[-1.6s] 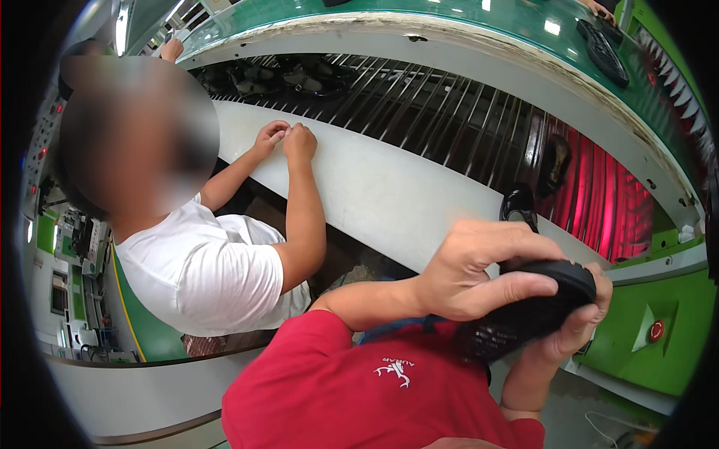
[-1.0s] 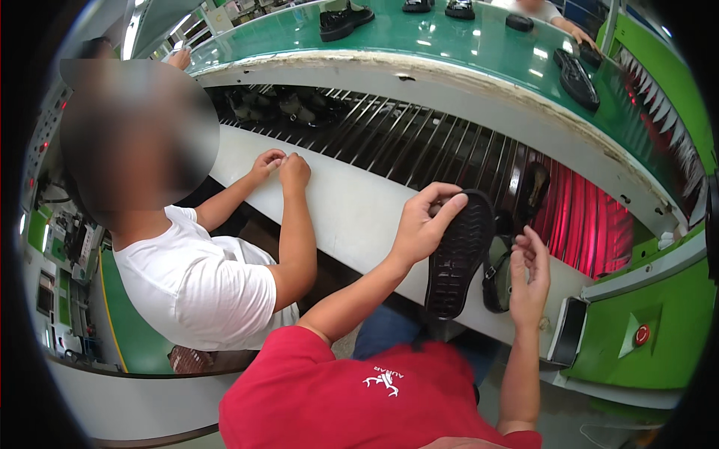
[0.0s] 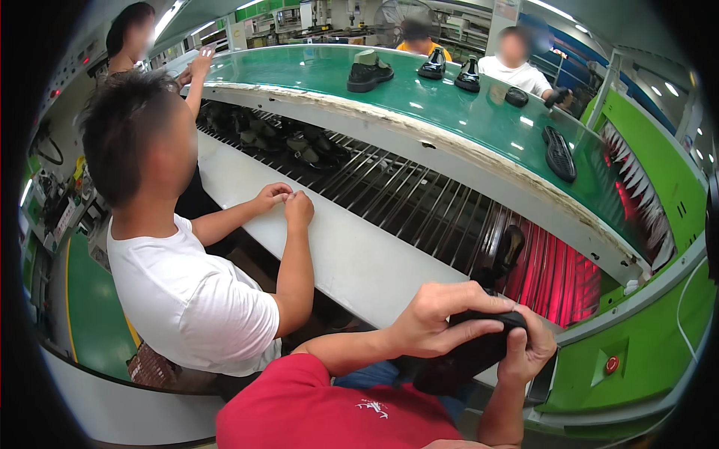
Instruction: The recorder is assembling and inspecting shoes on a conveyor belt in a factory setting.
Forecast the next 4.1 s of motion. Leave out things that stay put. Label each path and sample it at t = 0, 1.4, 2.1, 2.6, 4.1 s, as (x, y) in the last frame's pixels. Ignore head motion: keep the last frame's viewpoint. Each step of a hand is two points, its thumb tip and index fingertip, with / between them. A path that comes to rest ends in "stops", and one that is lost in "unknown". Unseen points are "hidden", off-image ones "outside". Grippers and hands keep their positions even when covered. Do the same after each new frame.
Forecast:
black rubber sole: (472, 350) (459, 309) (468, 303) (474, 308) (492, 296)
glossy black shoe upper on green last: (485, 280) (507, 325) (505, 324) (500, 332) (486, 338)
left hand: (492, 326)/(509, 301) (477, 274)/(476, 258) (486, 264)/(489, 251) (491, 272)/(493, 256) (498, 317)/(500, 273)
right hand: (511, 328)/(512, 307) (483, 349)/(522, 328) (477, 353)/(517, 334) (473, 367)/(511, 340) unknown

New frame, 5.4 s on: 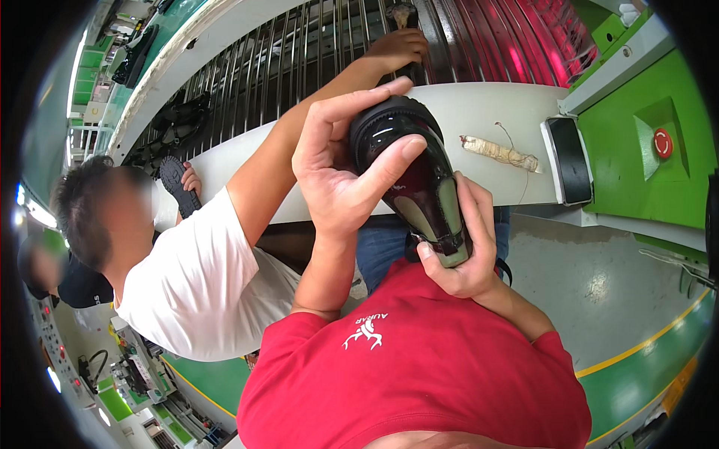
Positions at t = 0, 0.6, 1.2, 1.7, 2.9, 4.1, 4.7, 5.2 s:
black rubber sole: (384, 121) (385, 128) (440, 116) (423, 118) (396, 132) (410, 211) (423, 199) (359, 209)
glossy black shoe upper on green last: (420, 185) (431, 193) (490, 141) (476, 141) (433, 122) (388, 239) (398, 226) (337, 232)
left hand: (420, 141)/(380, 86) (430, 150)/(403, 87) (439, 151)/(417, 100) (426, 148)/(405, 109) (387, 147)/(372, 115) (328, 180)/(380, 173) (375, 172)/(386, 149) (294, 173)/(276, 146)
right hand: (428, 246)/(458, 174) (437, 248)/(471, 178) (502, 206)/(494, 139) (502, 190)/(486, 141) (454, 189)/(468, 112) (400, 191)/(396, 185) (411, 168)/(402, 151) (539, 132)/(536, 121)

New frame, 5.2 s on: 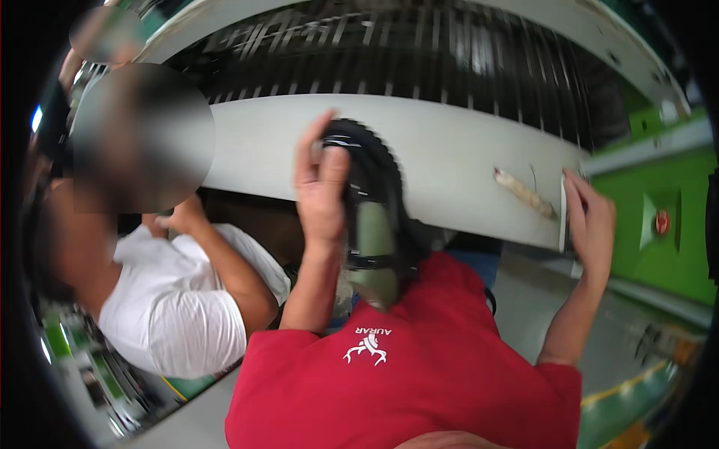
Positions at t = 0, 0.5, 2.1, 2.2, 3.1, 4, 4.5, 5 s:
black rubber sole: (395, 202) (378, 217) (412, 213) (411, 208) (419, 214) (547, 194) (503, 128) (459, 131)
glossy black shoe upper on green last: (366, 219) (346, 229) (377, 221) (375, 219) (385, 220) (483, 172) (448, 130) (420, 113)
left hand: (345, 145)/(329, 112) (308, 155)/(303, 124) (344, 148)/(350, 123) (343, 147)/(347, 122) (357, 136)/(368, 115) (398, 167)/(392, 131) (459, 150)/(449, 83) (423, 86)/(408, 68)
right hand: (565, 184)/(563, 173) (593, 195)/(592, 190) unknown

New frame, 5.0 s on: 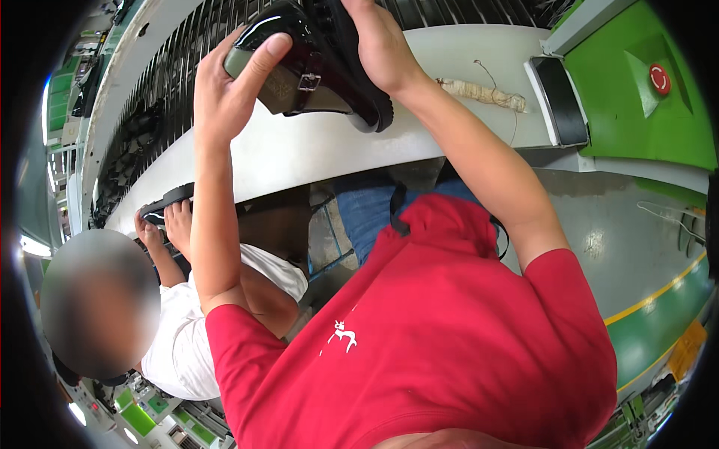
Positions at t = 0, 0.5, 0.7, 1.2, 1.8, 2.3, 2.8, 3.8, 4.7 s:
black rubber sole: (357, 62) (345, 54) (359, 61) (379, 62) (402, 53) (396, 43) (474, 112) (447, 133) (357, 151)
glossy black shoe upper on green last: (306, 67) (296, 73) (312, 90) (324, 86) (349, 71) (351, 51) (427, 153) (416, 184) (328, 133)
left hand: (287, 43)/(278, 34) (294, 55)/(271, 36) (318, 107)/(289, 57) (335, 113)/(303, 66) (368, 105)/(318, 58) (374, 65)/(324, 39) (466, 185)/(402, 110) (461, 218)/(406, 149) (333, 174)/(277, 120)
right hand: outside/(291, 7) outside/(305, 10) (364, 19)/(324, 33) (408, 9)/(337, 24) (430, 8)/(356, 17) outside/(350, 7) (522, 24)/(433, 90) (440, 57)/(339, 121) (387, 134)/(358, 85)

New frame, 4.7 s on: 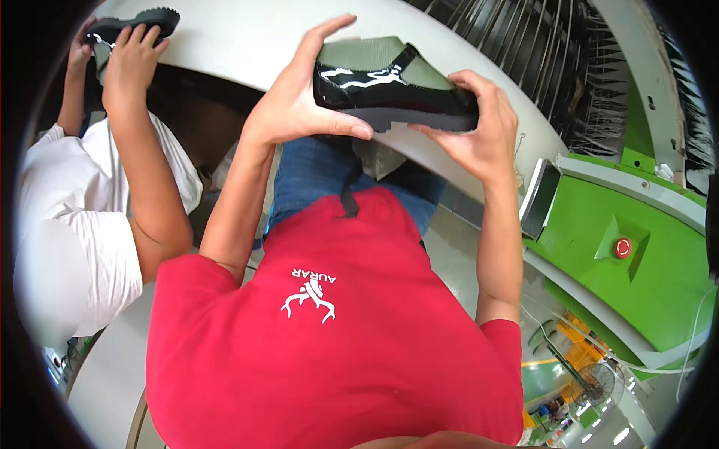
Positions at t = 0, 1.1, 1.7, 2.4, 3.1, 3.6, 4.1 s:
black rubber sole: (399, 119) (388, 127) (397, 119) (410, 132) (367, 60) (372, 100) (365, 116)
glossy black shoe upper on green last: (388, 81) (393, 89) (403, 85) (432, 109) (430, 47) (401, 77) (398, 88)
left hand: (370, 123)/(358, 24) (398, 123)/(383, 15) (402, 114)/(399, 16) (438, 155)/(463, 92) (429, 58)/outside (370, 103)/(355, 21) (368, 108)/(343, 31)
right hand: (420, 122)/(453, 73) (403, 132)/(455, 93) (419, 128)/(457, 92) (421, 142)/(461, 101) (426, 157)/(505, 76) (410, 137)/(470, 77) (396, 142)/(477, 83)

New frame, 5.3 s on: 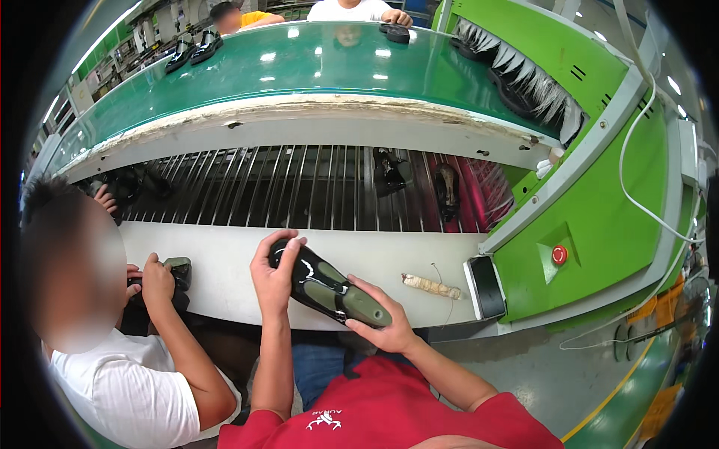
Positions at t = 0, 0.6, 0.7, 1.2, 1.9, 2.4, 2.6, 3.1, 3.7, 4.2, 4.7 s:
black rubber sole: (312, 301) (359, 275) (395, 208) (311, 76) (285, 72) stops
glossy black shoe upper on green last: (328, 286) (383, 266) (432, 202) (307, 54) (285, 48) stops
glossy black shoe with sole: (388, 172) (388, 172) (388, 172) (388, 172) (383, 172) (390, 176) (374, 207) (366, 244) (355, 246) (395, 129) (351, 43)
left hand: (292, 241)/(290, 231) (323, 198)/(335, 187) (328, 195)/(334, 193) (350, 230)/(346, 227) (354, 230)/(350, 230) (357, 227)/(350, 224) (346, 215)/(329, 200) (342, 243)/(319, 200) (342, 284)/(310, 189) (358, 213)/(353, 186) (370, 228)/(367, 218)
right hand: (351, 321)/(356, 281) (409, 302)/(417, 274) (468, 254)/(477, 222) (314, 40)/(336, 17) (372, 177)/(401, 149) (383, 187)/(400, 158) (381, 232)/(388, 181) (402, 286)/(387, 229) (412, 259)/(398, 265) (429, 193)/(444, 124) (347, 57)/(353, 20)

